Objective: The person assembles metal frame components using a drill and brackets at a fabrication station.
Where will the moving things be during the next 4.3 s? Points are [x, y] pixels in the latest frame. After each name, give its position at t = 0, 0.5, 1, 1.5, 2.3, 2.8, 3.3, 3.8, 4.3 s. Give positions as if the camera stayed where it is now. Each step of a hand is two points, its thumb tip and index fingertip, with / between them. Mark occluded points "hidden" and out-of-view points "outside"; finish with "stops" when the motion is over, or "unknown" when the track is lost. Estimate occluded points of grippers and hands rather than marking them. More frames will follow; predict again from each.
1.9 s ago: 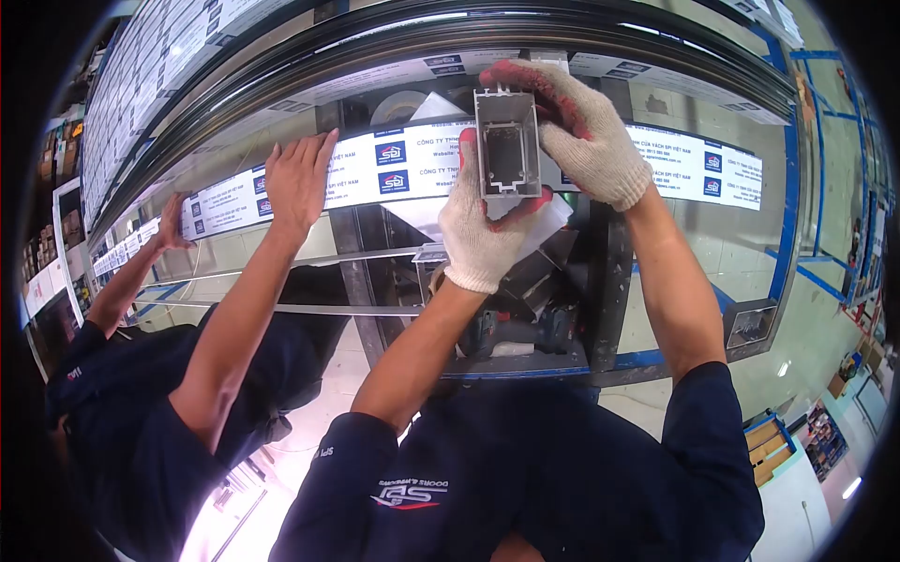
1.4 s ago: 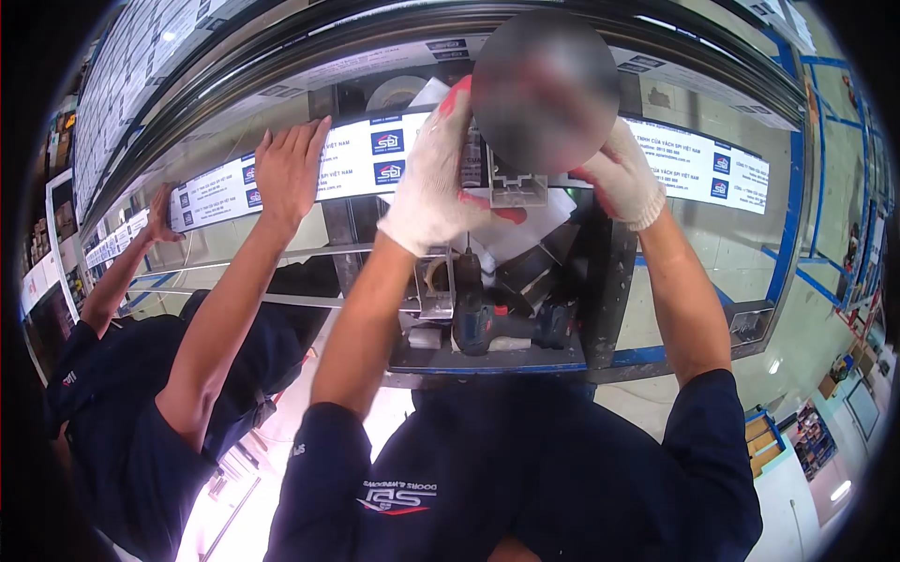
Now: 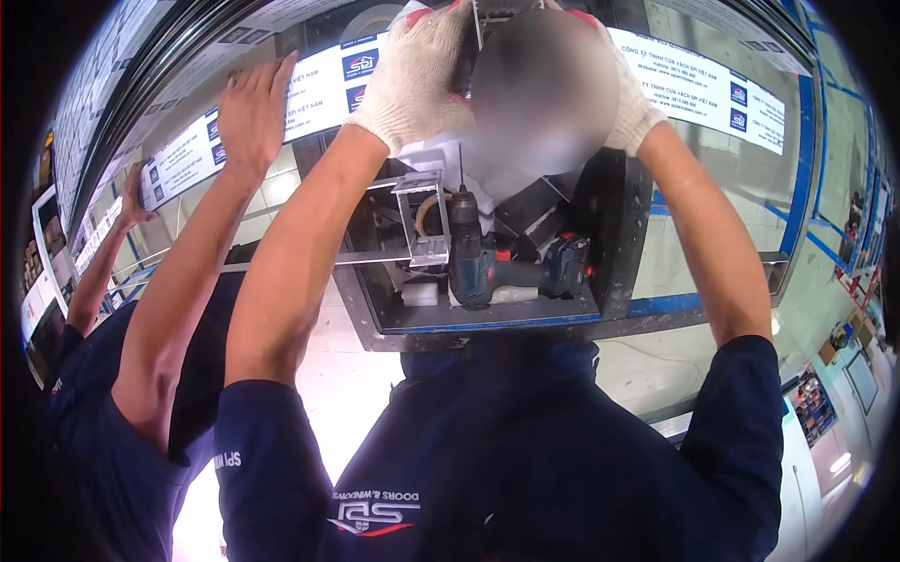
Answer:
short dark aluminium tube section: [499, 11] [508, 53] [510, 67] [503, 49] [521, 66] [505, 54] stops
left hand: [488, 112]/[485, 8] [487, 113]/[489, 6] [482, 113]/[501, 13] [486, 111]/[484, 9] [498, 90]/[581, 33] [420, 129]/[390, 57] [493, 387]/[472, 365] [712, 519]/[724, 522] [735, 560]/outside
right hand: [531, 124]/outside [521, 104]/outside [522, 109]/outside [525, 95]/[534, 5] [521, 98]/[536, 20] [526, 108]/[535, 14] [571, 160]/[588, 80] [595, 263]/[599, 234] [598, 267]/[602, 241]

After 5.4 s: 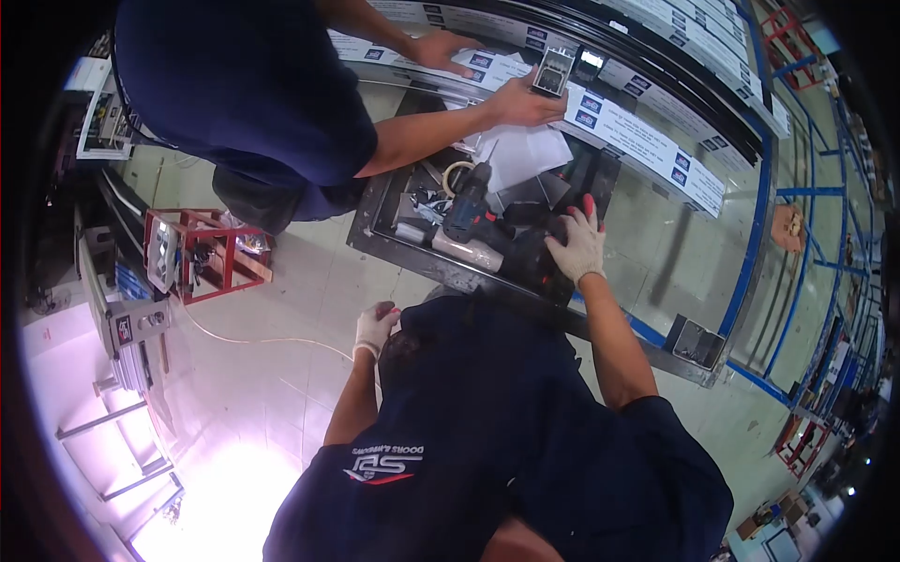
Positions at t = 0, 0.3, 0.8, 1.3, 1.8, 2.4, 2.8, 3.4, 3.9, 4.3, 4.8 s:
left hand: [396, 313]/[392, 306] [390, 278]/[387, 273] [358, 342]/[358, 341] [310, 374]/[310, 373] [222, 314]/[224, 316] [183, 277]/[190, 282] [181, 275]/[187, 282] [203, 286]/[188, 277] [286, 325]/[288, 320] [329, 325]/[331, 308] [430, 237]/[426, 221]
right hand: [549, 241]/[560, 221] [542, 241]/[555, 214] [557, 232]/[563, 214] [545, 267]/[565, 255] [406, 367]/[424, 367] [302, 335]/[324, 332] [324, 353]/[346, 361] [338, 364]/[355, 365] [409, 392]/[417, 392] [506, 383]/[511, 379] [605, 294]/[605, 303]

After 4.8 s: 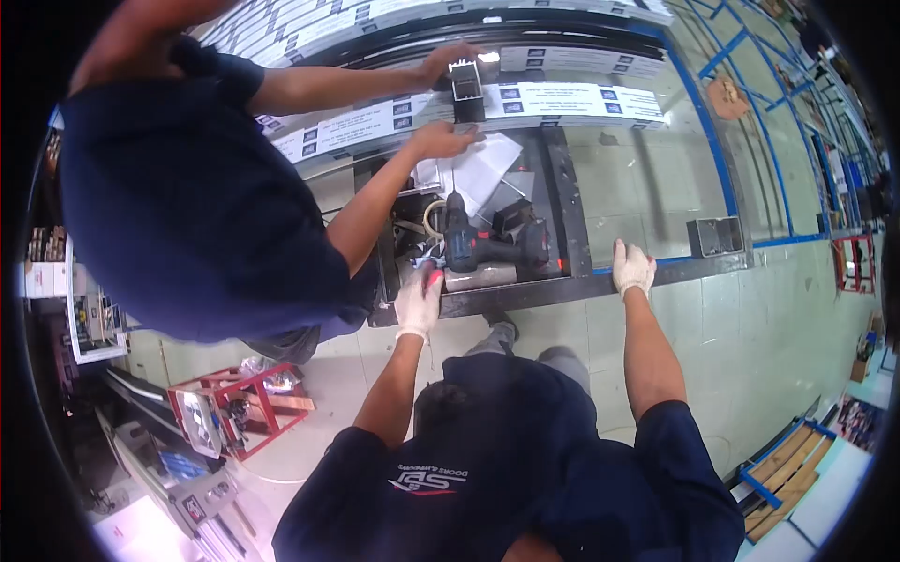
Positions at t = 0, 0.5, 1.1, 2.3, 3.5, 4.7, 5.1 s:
short dark aluminium tube section: [465, 87] [465, 87] [465, 87] [476, 189] [509, 170] [524, 180] [524, 180]
left hand: [441, 279]/[430, 267] [444, 271]/[430, 272] [496, 196]/[484, 178] [448, 246]/[446, 237] [438, 334]/[424, 323] [453, 123]/[447, 80] [449, 120]/[451, 78]
right hand: [616, 242]/[621, 251] [612, 244]/[618, 257] [511, 115]/[513, 75] [482, 214]/[478, 168] [509, 169]/[524, 152] [566, 160]/[572, 176] [565, 164]/[573, 182]

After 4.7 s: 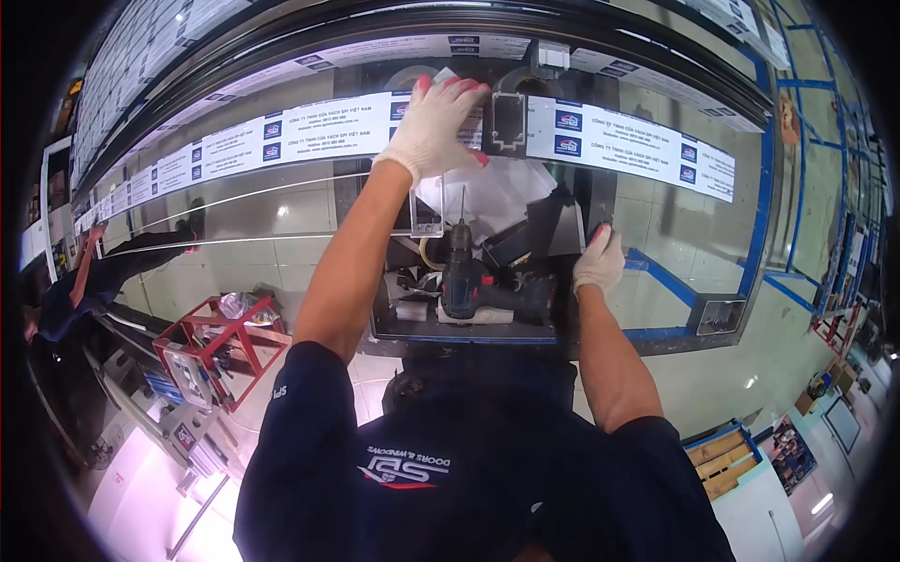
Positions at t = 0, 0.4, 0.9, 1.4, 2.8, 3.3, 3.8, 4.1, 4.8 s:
long aluminium profile with white printed film: [359, 126] [352, 128] [346, 125] [349, 120] [361, 169] stops
short dark aluminium tube section: [509, 246] [509, 246] [509, 246] [509, 246] [511, 261] [507, 266] [385, 339] [366, 334] [511, 330]
left hand: [478, 157]/[482, 84] [474, 153]/[489, 78] [482, 150]/[485, 80] [474, 151]/[477, 82] [519, 256]/[505, 233] [493, 274]/[487, 261] [343, 344]/[375, 337] [331, 343]/[357, 337] [496, 346]/[497, 319]
right hand: [607, 224]/[605, 232] [604, 227]/[604, 236] [602, 229]/[601, 238] [604, 227]/[600, 240] [577, 262]/[603, 240] [574, 259]/[579, 250] [544, 262]/[549, 250] [571, 282]/[582, 263] [511, 337]/[511, 299]

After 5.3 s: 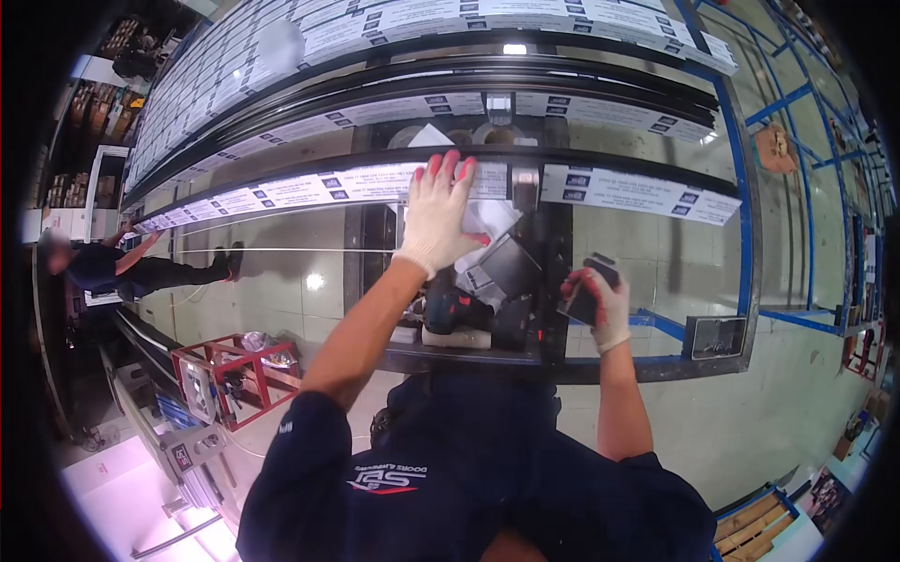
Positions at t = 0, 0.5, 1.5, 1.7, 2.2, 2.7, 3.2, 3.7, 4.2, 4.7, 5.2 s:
long aluminium profile with white printed film: [373, 180] [318, 195] [294, 186] [307, 186] [319, 184] [392, 176] [392, 174] [405, 178] stops
short dark aluminium tube section: [589, 289] [627, 262] [643, 214] [638, 221] [642, 205] [614, 236] [543, 167] [526, 168] stops
left hand: [481, 235]/[473, 163] [486, 208]/[473, 172] [489, 183]/[478, 155] [494, 185]/[486, 160] [499, 175]/[489, 155] [483, 161]/[486, 137] [482, 174]/[485, 128] [516, 211]/[515, 123] [514, 203]/[515, 131] stops
right hand: [585, 271]/[584, 269] [653, 251]/[627, 228] [672, 212]/[650, 190] [665, 205]/[650, 192] [657, 181]/[643, 178] [617, 205]/[611, 204] [527, 151]/[550, 164] [508, 156]/[545, 155] [529, 206]/[544, 122] [522, 195]/[542, 124] [529, 196]/[538, 128]

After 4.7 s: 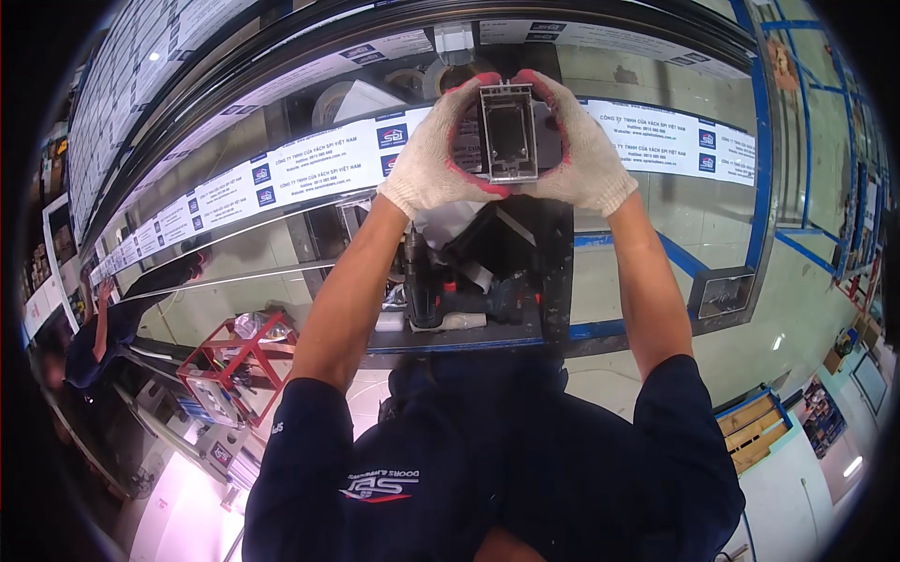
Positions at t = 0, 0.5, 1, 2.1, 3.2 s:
short dark aluminium tube section: [508, 133] [509, 136] [507, 135] [471, 138] hidden
left hand: [505, 195]/[488, 83] [496, 188]/[487, 86] [500, 193]/[485, 83] [483, 192]/[477, 93] [381, 417]/[370, 411]
right hand: [508, 185]/[529, 74] [517, 179]/[524, 80] [523, 187]/[517, 79] [422, 106]/[431, 31] [486, 128]/[504, 74]

